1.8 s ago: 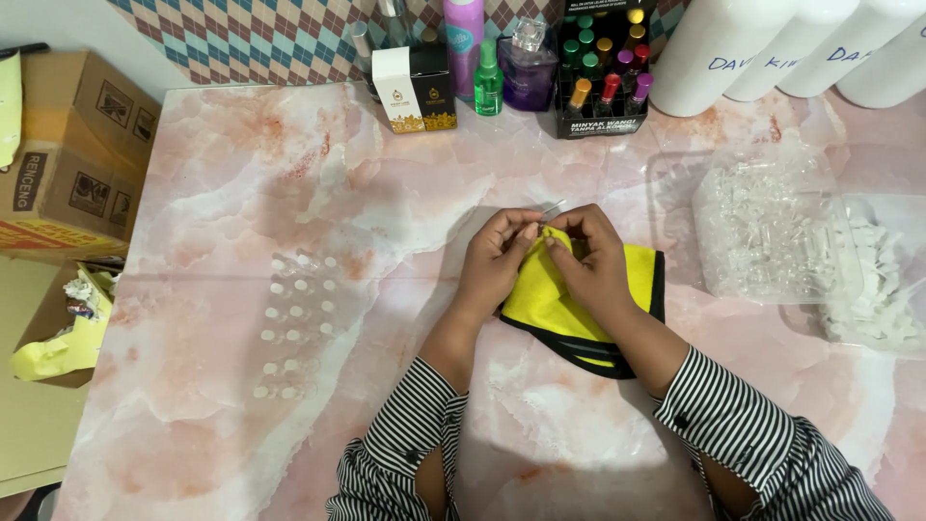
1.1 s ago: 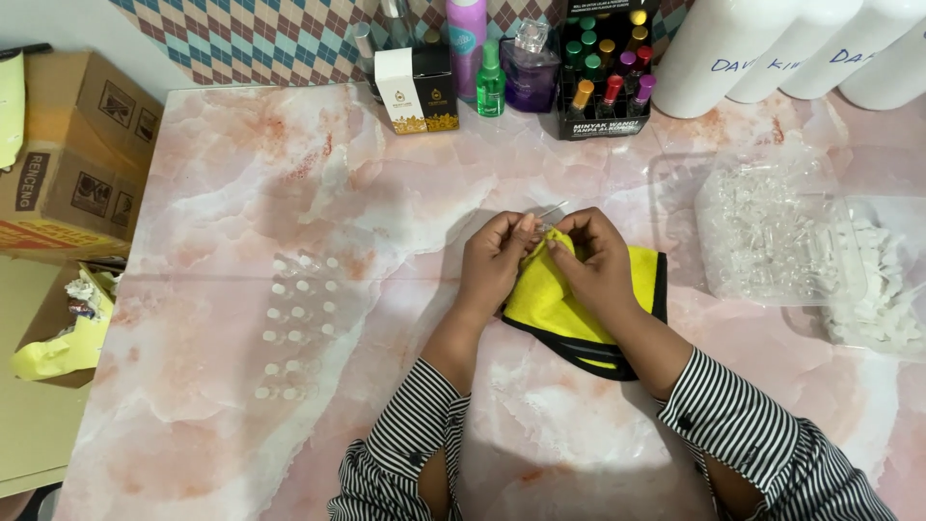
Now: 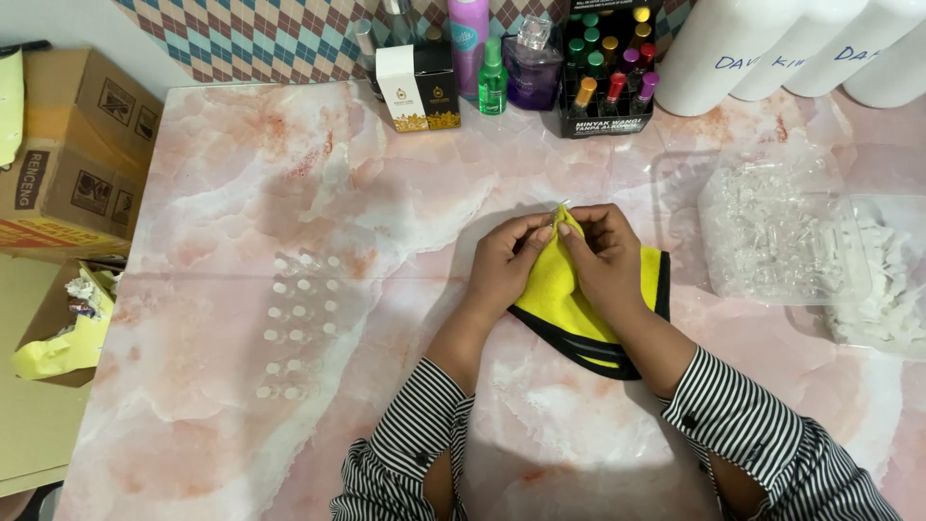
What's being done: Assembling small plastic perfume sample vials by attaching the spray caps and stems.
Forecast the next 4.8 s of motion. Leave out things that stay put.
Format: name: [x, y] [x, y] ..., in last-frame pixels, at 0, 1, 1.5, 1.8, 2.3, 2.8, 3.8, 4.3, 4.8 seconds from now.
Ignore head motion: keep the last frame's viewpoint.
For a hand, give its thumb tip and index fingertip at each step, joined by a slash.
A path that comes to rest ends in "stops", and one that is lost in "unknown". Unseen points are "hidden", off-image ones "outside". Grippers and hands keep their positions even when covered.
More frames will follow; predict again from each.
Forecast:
small clear sample vial: [550, 224] [534, 220] [536, 220] [523, 214] [536, 222] [530, 218] [538, 220] [535, 225] [525, 212]
left hand: [549, 224]/[557, 216] [536, 221]/[538, 199] [538, 221]/[536, 209] [524, 217]/[521, 201] [539, 223]/[539, 207] [525, 215]/[529, 200] [533, 219]/[534, 205] [548, 228]/[539, 206] [526, 216]/[521, 196]
right hand: [563, 229]/[569, 214] [553, 234]/[545, 219] [554, 226]/[545, 217] [532, 247]/[525, 245] [541, 241]/[550, 223] [541, 252]/[535, 245] [562, 227]/[559, 214] [550, 234]/[548, 218] [524, 259]/[524, 246]

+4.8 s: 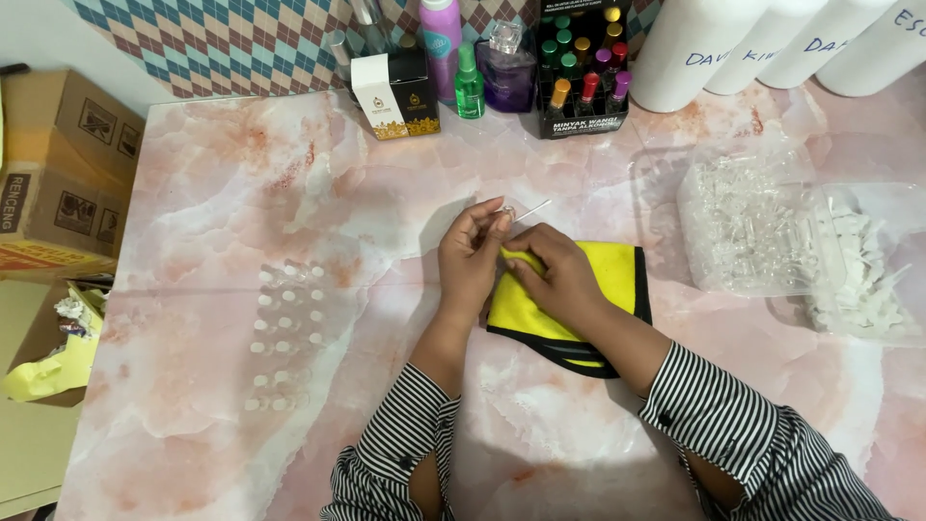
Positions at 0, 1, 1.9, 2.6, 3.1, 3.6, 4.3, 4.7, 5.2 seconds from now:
thin white swab stick: [534, 210] hidden [543, 228] [546, 215] [535, 219] [538, 220] [544, 221] [536, 223] [517, 226]
small clear sample vial: [505, 214] [519, 229] [519, 233] [518, 231] [511, 233] [512, 235] [510, 234] [509, 215] [495, 207]
left hand: [506, 219]/[501, 198] [535, 234]/[529, 210] [534, 238]/[530, 219] [537, 239]/[528, 220] [534, 236]/[522, 221] [537, 236]/[526, 220] [529, 235]/[523, 221] [507, 216]/[505, 193] [483, 212]/[497, 190]
right hand: [507, 261]/[506, 248] [544, 241]/[531, 219] [575, 236]/[566, 227] [557, 215]/[571, 202] [555, 215]/[564, 209] [556, 213]/[566, 206] [560, 213]/[573, 208] [552, 226]/[559, 219] [494, 286]/[503, 261]

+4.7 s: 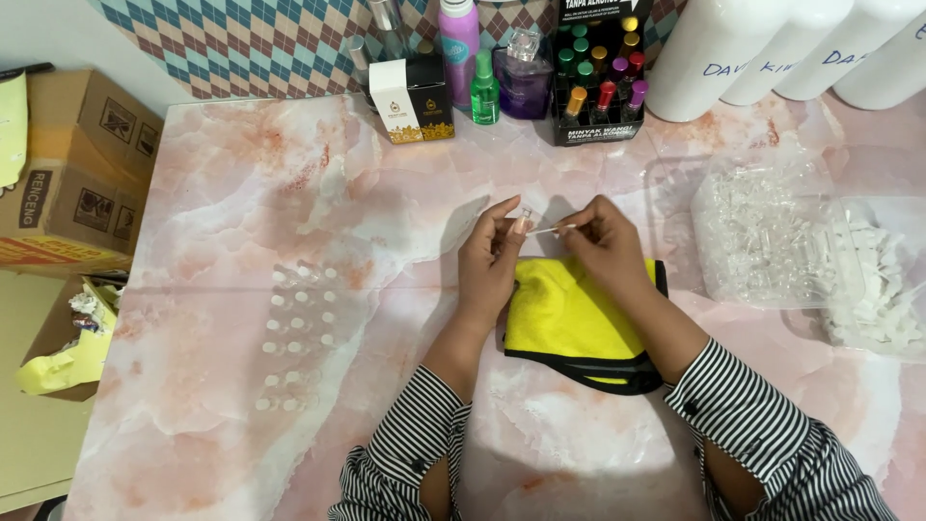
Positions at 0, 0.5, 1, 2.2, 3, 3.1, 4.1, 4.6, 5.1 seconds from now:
yellow cloth with black trim: [582, 317] [584, 318] [592, 305] [589, 307] [590, 307] [588, 307] [590, 308] [588, 311] [597, 332]
thin white swab stick: [550, 230] [522, 228] stops
small clear sample vial: [524, 221] [510, 214] [532, 227] [531, 230] [534, 229] [532, 231] [533, 230] [537, 226] [666, 253]
left hand: [521, 222]/[519, 200] [498, 219]/[512, 196] [524, 222]/[541, 208] [543, 232]/[535, 210] [529, 227]/[537, 207] [540, 235]/[542, 214] [528, 223]/[526, 213] [535, 228]/[538, 212] [674, 258]/[677, 241]
right hand: [565, 233]/[572, 226] [507, 292]/[516, 267] [548, 242]/[544, 231] [548, 238]/[544, 232] [546, 247]/[544, 239] [543, 246]/[540, 239] [551, 239]/[558, 237] [519, 272]/[533, 270] [640, 277]/[641, 262]

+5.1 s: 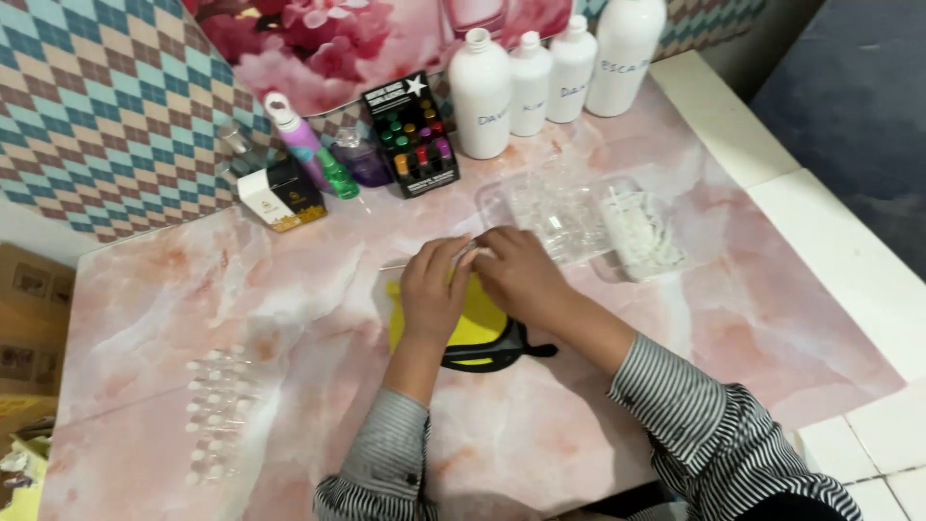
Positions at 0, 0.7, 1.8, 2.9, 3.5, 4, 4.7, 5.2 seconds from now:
small clear sample vial: [466, 249] hidden [404, 275] [386, 273] [394, 278] [370, 316] [247, 466] [230, 447]
small white vial cap: hidden hidden [437, 258] [419, 263] [420, 260] [398, 282] [280, 415] [268, 408]
left hand: [473, 251]/[469, 238] [645, 231]/[641, 226] [415, 280]/[407, 271] [400, 274]/[398, 263] [404, 272]/[400, 265] [382, 312]/[370, 293] [268, 454]/[260, 431] [271, 455]/[254, 432]
right hand: [484, 276]/[478, 264] [646, 243]/[642, 238] [421, 256]/[432, 246] [408, 299]/[412, 258] [411, 293]/[408, 255] [400, 305]/[388, 283] [291, 416]/[286, 398] [279, 419]/[279, 408]

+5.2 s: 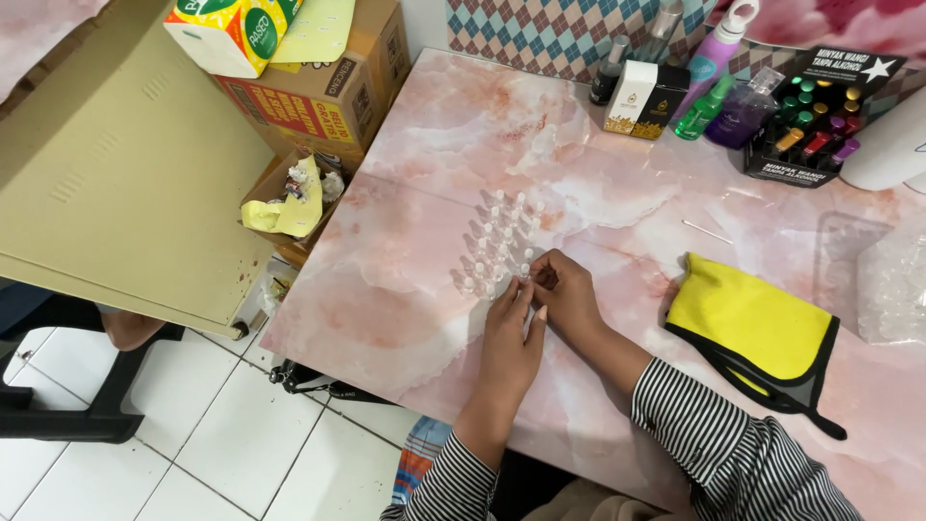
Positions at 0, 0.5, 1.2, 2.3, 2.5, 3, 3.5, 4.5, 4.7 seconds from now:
thin white swab stick: [708, 232] [708, 232] [708, 232] [708, 232] [708, 232] [708, 232] [692, 224] [738, 222] [726, 227]
small clear sample vial: hidden hidden hidden hidden hidden [756, 255] [694, 226] [704, 235] [703, 233]
left hand: [542, 310]/[528, 282] [559, 317]/[533, 286] [748, 341]/[763, 288] [895, 307]/[903, 278] [910, 305]/outside [752, 255]/[750, 240] [702, 237]/[691, 219] [714, 243]/[714, 228] [713, 243]/[711, 226]
right hand: [522, 284]/[530, 275] [529, 293]/[540, 274] [730, 300]/[729, 284] [883, 305]/[880, 296] [912, 297]/[906, 288] [758, 270]/[763, 267] [701, 250]/[699, 243] [737, 221]/[761, 207] [732, 222]/[747, 214]

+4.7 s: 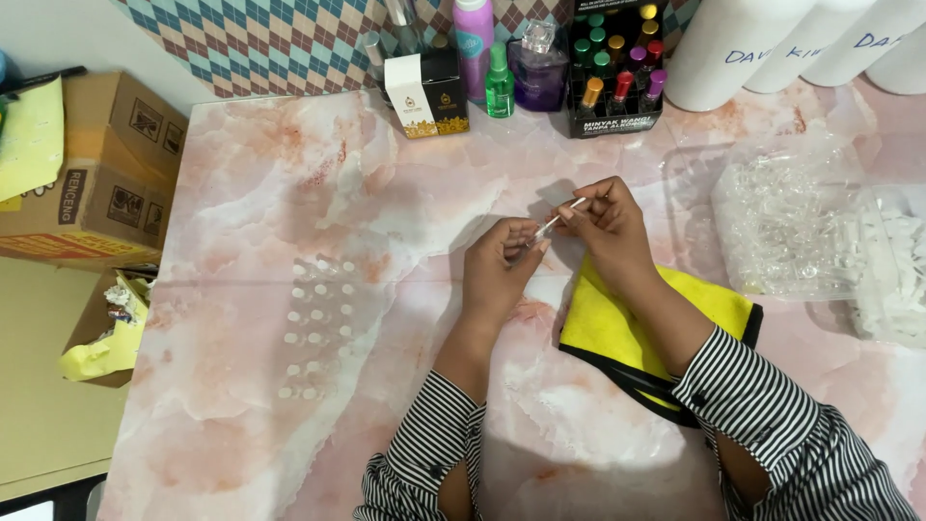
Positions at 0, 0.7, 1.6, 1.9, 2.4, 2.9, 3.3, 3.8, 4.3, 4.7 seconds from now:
right hand: [565, 210]/[579, 194] [568, 205]/[577, 203] [572, 198]/[583, 203] [590, 187]/[601, 191] [565, 203]/[580, 209] [567, 201]/[584, 209] [567, 201]/[585, 210] [588, 189]/[605, 200] [567, 199]/[586, 210] [575, 195]/[592, 208]

